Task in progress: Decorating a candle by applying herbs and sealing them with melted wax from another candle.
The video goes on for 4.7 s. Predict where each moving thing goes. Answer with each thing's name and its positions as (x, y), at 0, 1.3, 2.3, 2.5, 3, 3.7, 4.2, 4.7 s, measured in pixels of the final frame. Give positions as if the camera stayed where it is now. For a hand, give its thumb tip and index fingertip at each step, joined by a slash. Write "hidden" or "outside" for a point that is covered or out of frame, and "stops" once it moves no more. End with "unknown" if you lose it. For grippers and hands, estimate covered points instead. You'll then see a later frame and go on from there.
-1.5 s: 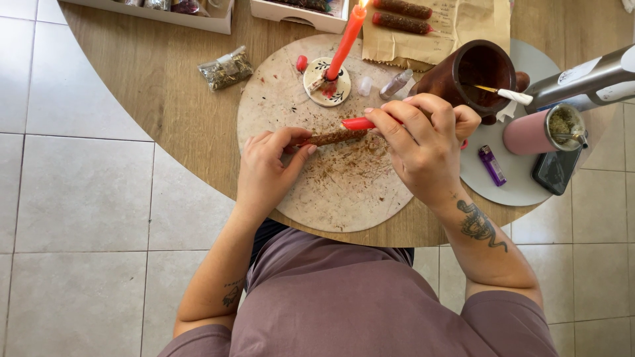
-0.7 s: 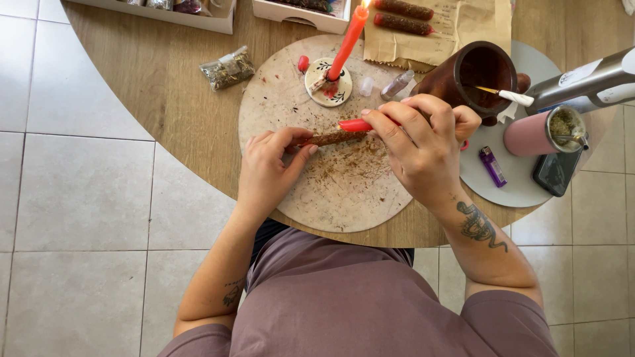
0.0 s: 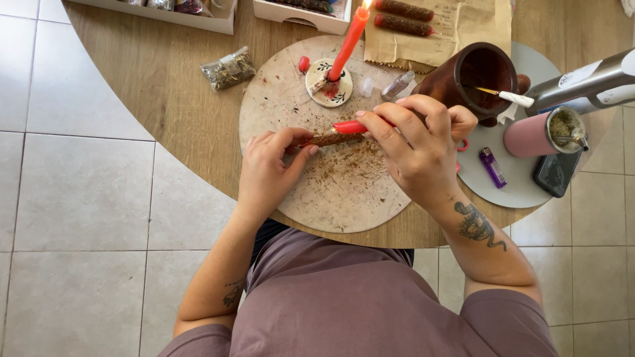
herb-coated red candle: (327, 140) (331, 139) (332, 138) (332, 138) (332, 138) (333, 138) (339, 140) (348, 134)
short plain red candle: (359, 127) (390, 120) (395, 120) (398, 120) (405, 117) (412, 117) (460, 115) (516, 165)
left hand: (313, 147)/(311, 137) (315, 147)/(310, 137) (316, 146)/(312, 136) (316, 147)/(311, 137) (316, 147)/(311, 138) (315, 147)/(311, 138) (318, 154)/(316, 141) (327, 143)/(323, 131)
right hand: (368, 124)/(363, 114) (397, 116)/(394, 109) (400, 121)/(398, 112) (400, 119)/(401, 109) (426, 111)/(409, 105) (429, 113)/(416, 104) (458, 121)/(449, 104) (489, 176)/(482, 161)

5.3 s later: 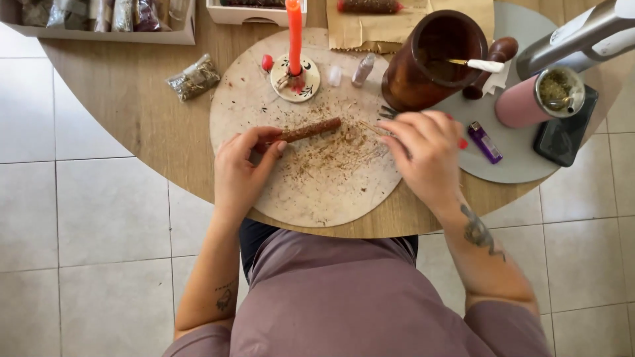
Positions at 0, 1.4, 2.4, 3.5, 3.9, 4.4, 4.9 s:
herb-coated red candle: (303, 132) (316, 144) (319, 127) (319, 147) (321, 145) (317, 142) (312, 142)
small gold spoon with white handle: (463, 62) (463, 62) (463, 62) (463, 62) (463, 62) (460, 66) (461, 76)
left hand: (285, 142)/(279, 134) (309, 190)/(301, 159) (353, 190)/(306, 127) (330, 189)/(281, 124) (333, 199)/(290, 134) (289, 147)/(287, 138) (285, 145)/(281, 137)
right hand: (380, 136)/(383, 124) (345, 176)/(340, 155) (322, 171)/(331, 117) (348, 162)/(362, 122) (344, 172)/(353, 135) (461, 68)/(473, 63) (480, 72)/(467, 68)

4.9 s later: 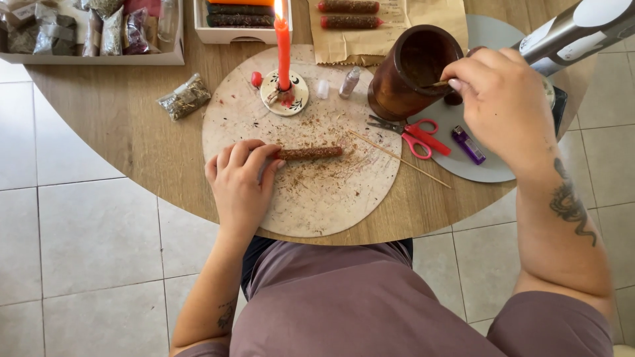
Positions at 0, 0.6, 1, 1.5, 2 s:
small gold spoon with white handle: (443, 83) (392, 118) (350, 140) (331, 142) (311, 146)
right hand: (459, 79)/(447, 76) (413, 118)/(401, 116) (366, 139)/(352, 138) (349, 141)/(334, 139) (334, 149)/(313, 141)

